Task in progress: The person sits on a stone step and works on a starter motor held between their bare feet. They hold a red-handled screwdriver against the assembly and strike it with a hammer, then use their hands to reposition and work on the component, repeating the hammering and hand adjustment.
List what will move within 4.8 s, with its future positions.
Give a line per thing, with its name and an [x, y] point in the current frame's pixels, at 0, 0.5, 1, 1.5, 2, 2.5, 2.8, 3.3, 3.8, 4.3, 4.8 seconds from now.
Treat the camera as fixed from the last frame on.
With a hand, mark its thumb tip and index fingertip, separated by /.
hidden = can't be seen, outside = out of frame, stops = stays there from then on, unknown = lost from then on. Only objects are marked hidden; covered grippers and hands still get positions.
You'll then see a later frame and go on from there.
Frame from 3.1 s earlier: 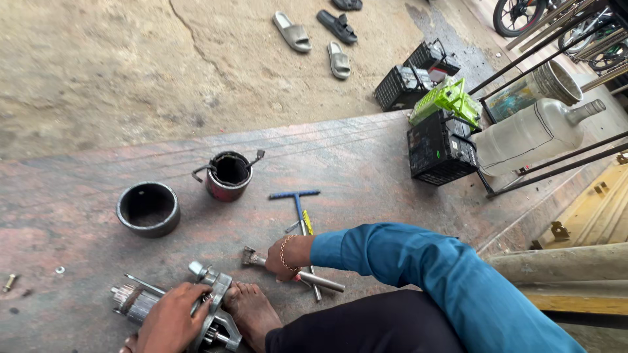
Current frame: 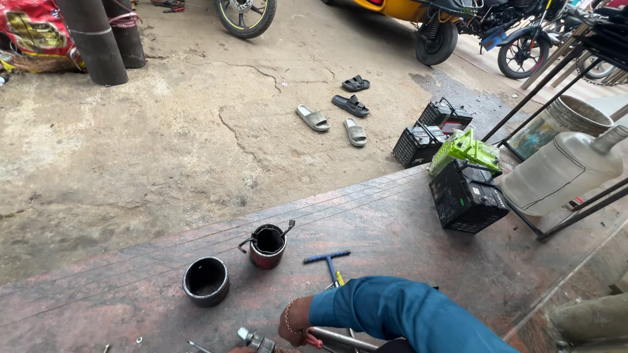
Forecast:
starter motor assembly: [251, 344] [247, 348] [243, 352] outside outside outside outside outside stops
right hand: [299, 340]/[306, 337] [304, 341]/[311, 338] [304, 343]/[310, 337] [305, 343]/[313, 338] [307, 342]/[314, 337] [308, 344]/[314, 339] stops

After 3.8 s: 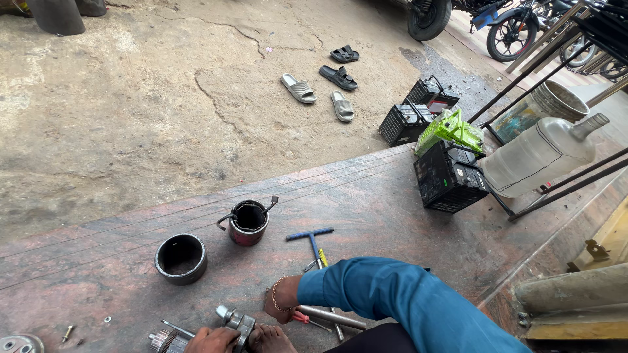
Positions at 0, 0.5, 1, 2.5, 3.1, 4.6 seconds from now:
red-handled screwdriver: [308, 321] [308, 321] [308, 321] [231, 305] [228, 304] [220, 330]
left hand: [232, 345]/[236, 333] [235, 345]/[235, 330] [234, 343]/[230, 333] [235, 343]/[230, 324] [236, 341]/[229, 318] [237, 340]/[231, 326]
right hand: [289, 315]/[296, 312] [289, 315]/[298, 314] [289, 316]/[298, 313] [216, 281]/[228, 284] [215, 295]/[232, 282] [231, 326]/[238, 312]

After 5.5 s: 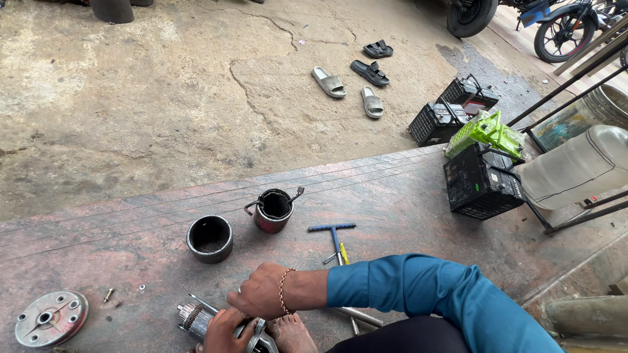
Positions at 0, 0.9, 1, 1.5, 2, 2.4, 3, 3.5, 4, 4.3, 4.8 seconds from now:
right hand: [252, 311]/[248, 299] [249, 321]/[233, 318] [251, 315]/[241, 305] [242, 319]/[250, 301] [245, 315]/[241, 305] [244, 327]/[230, 328] [244, 325]/[237, 321] [246, 329]/[238, 323] [253, 322]/[258, 306] [248, 318]/[244, 311] [248, 331]/[242, 314]

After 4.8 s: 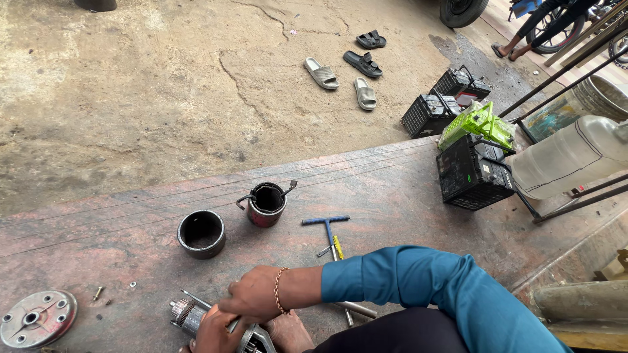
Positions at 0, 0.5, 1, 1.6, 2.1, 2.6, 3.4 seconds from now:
right hand: [241, 324]/[235, 308] [258, 309]/[258, 303] [262, 316]/[254, 310] [253, 308]/[252, 304] [240, 322]/[253, 300] [245, 312]/[241, 309] [246, 313]/[251, 298]

